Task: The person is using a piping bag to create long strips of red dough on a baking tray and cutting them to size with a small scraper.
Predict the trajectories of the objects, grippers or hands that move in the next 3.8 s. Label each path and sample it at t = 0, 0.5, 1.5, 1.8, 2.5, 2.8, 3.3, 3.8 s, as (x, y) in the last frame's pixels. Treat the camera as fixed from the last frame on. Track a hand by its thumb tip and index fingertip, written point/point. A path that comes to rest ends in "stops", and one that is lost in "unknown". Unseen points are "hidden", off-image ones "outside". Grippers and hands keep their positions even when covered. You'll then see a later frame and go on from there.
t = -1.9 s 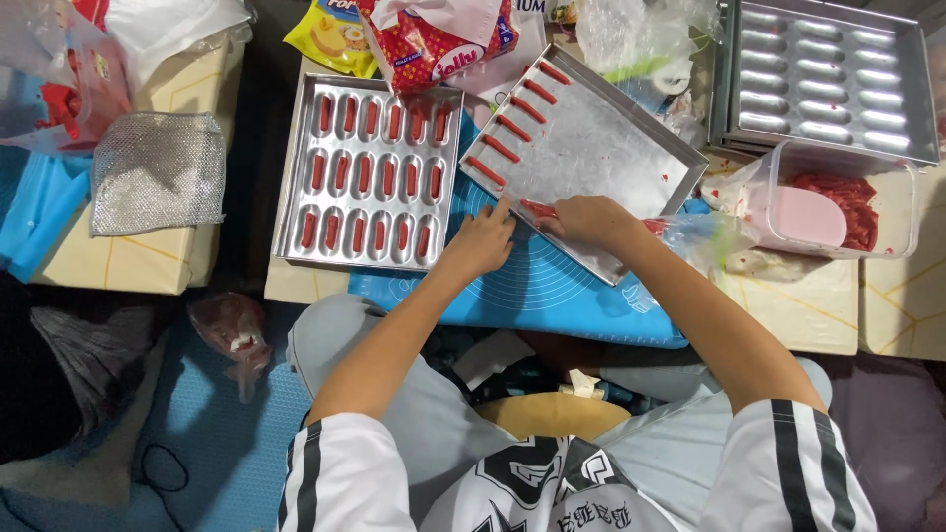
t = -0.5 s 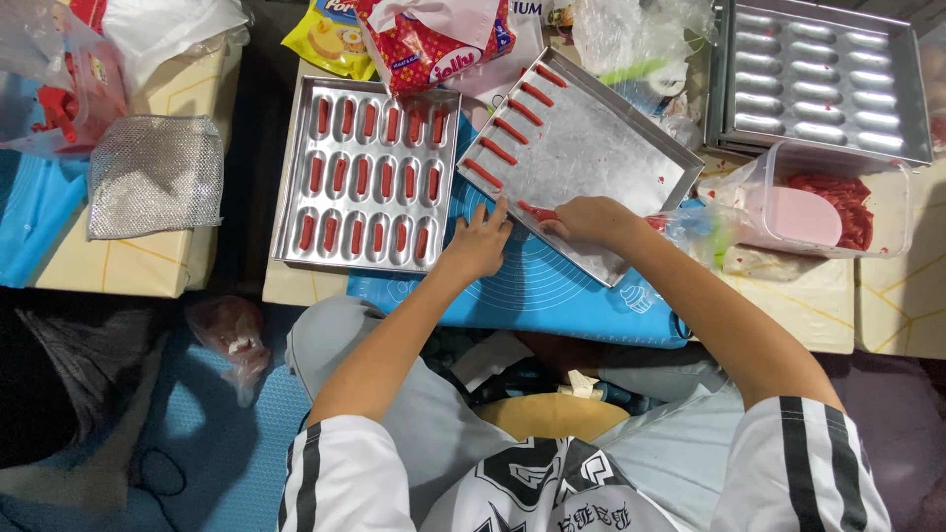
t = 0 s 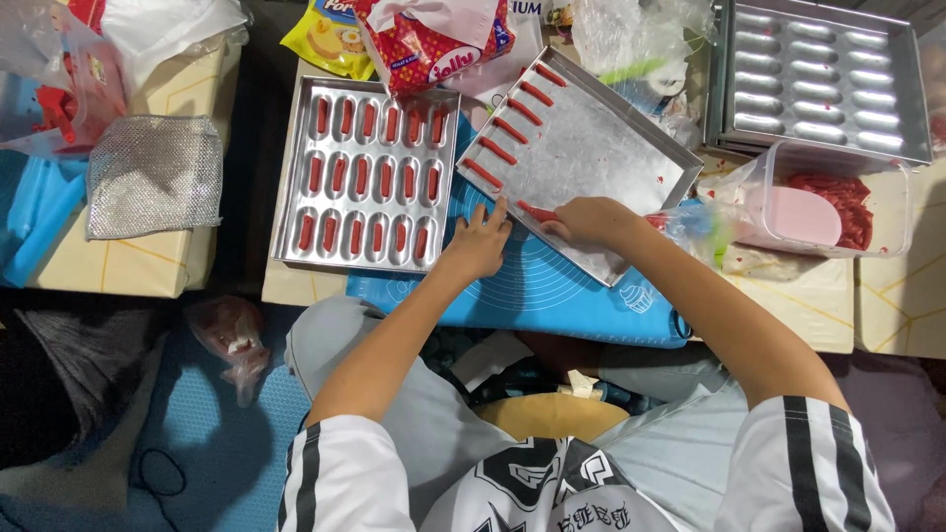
right hand: (546, 217)/(571, 236) (540, 222)/(566, 227) (541, 216)/(572, 234) (542, 219)/(574, 236) (548, 226)/(578, 240) (551, 224)/(578, 242) (554, 232)/(584, 246) (557, 234)/(588, 246)

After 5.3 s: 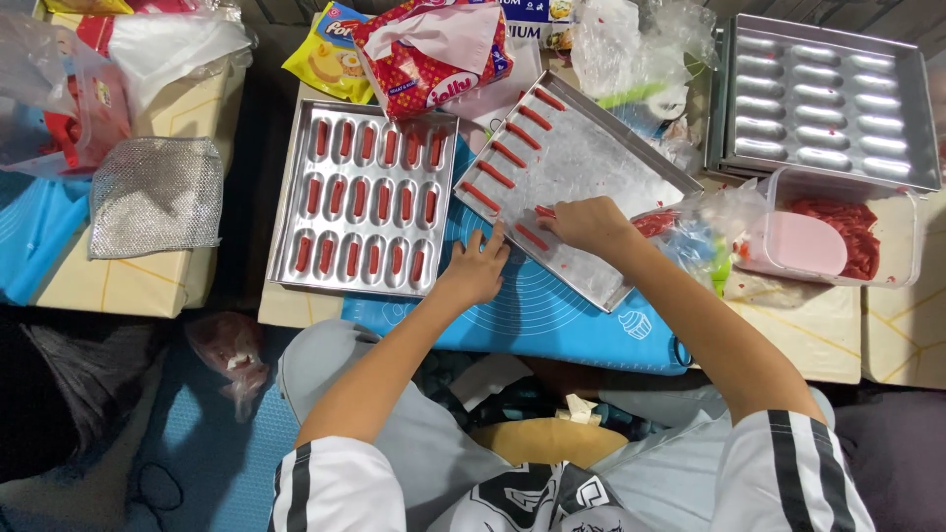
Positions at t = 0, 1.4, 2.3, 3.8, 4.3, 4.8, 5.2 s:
clear piping bag of red dough: (636, 225) (638, 223) (644, 223) (655, 226) (657, 225) (659, 223) (665, 221)
right hand: (543, 222)/(570, 223) (538, 216)/(572, 224) (547, 225)/(580, 231) (557, 233)/(589, 244) (558, 235)/(592, 245) (564, 237)/(594, 247) (571, 240)/(593, 245)

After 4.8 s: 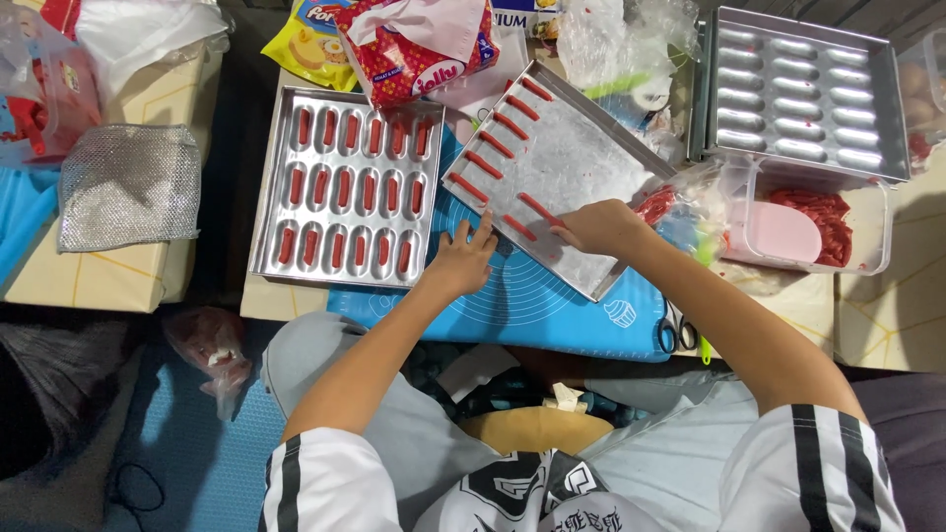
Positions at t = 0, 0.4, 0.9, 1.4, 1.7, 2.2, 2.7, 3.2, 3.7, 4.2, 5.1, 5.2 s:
clear piping bag of red dough: (646, 211) (651, 209) (647, 191) (648, 194) (647, 197) (651, 199) (652, 199) (655, 202) (656, 205) (650, 200) stops
right hand: (553, 226)/(582, 236) (560, 229)/(581, 234) (577, 198)/(602, 189) (582, 184)/(600, 188) (594, 177)/(604, 190) (598, 175)/(595, 195) (594, 184)/(598, 190) (618, 182)/(610, 188) (618, 188)/(606, 188) (604, 183)/(596, 186) (570, 186)/(595, 194) (570, 186)/(593, 191)

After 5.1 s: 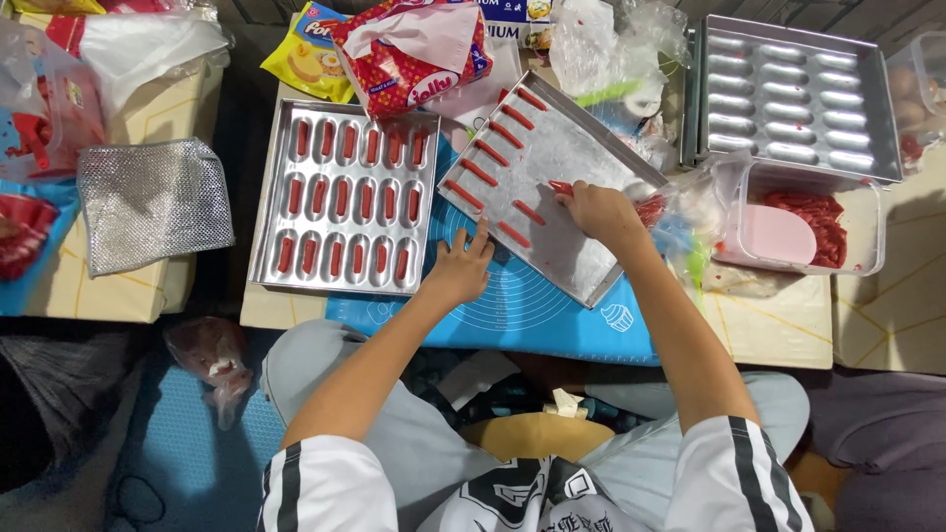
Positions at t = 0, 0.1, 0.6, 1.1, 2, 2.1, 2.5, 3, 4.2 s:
right hand: (560, 194)/(585, 202) (560, 194)/(583, 198) (547, 206)/(567, 201) (541, 192)/(567, 201) (541, 196)/(568, 203) (542, 197)/(569, 205) (547, 199)/(570, 206) (552, 201)/(573, 208) (559, 207)/(579, 216)

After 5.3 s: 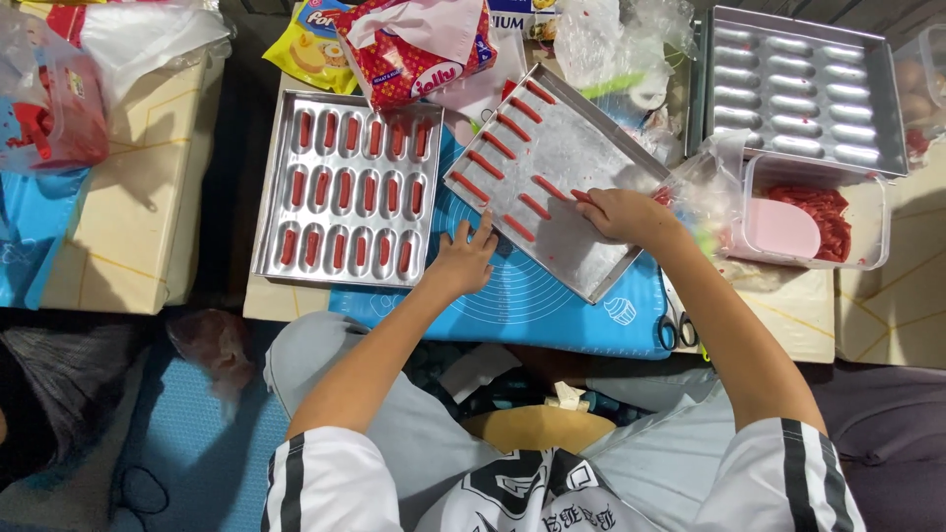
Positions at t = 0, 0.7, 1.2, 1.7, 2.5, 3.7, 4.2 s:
clear piping bag of red dough: (655, 201) (657, 200) (639, 211) (635, 211) (629, 208) (640, 198) (635, 198)
right hand: (580, 202)/(597, 213) (610, 201)/(619, 201) (604, 184)/(597, 203) (606, 191)/(604, 204) (612, 180)/(606, 193) (567, 169)/(590, 181) (561, 173)/(584, 180)

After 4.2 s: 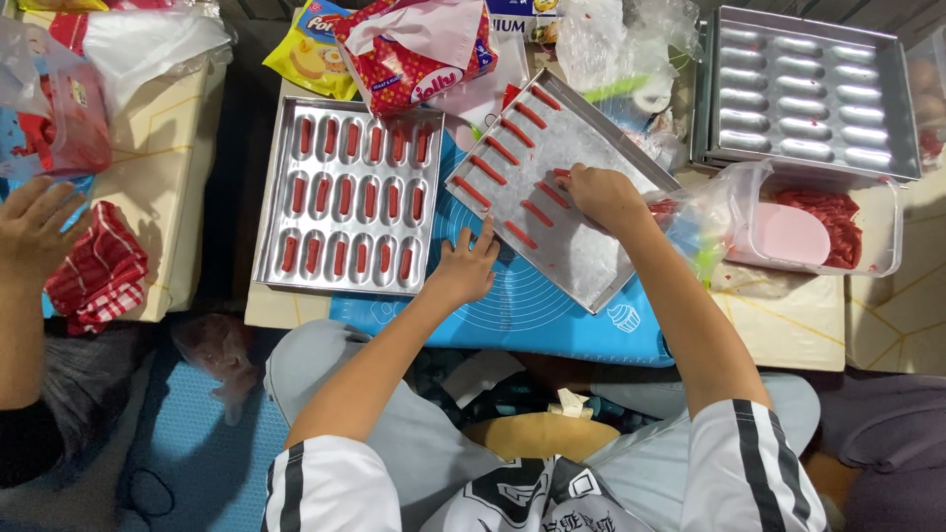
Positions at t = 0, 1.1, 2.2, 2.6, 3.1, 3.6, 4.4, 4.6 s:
right hand: (563, 179)/(586, 185) (569, 183)/(586, 189) (572, 186)/(591, 202) (574, 190)/(592, 203) (580, 192)/(596, 207) (578, 198)/(597, 213) (619, 240)/(638, 207) (628, 221)/(637, 208)

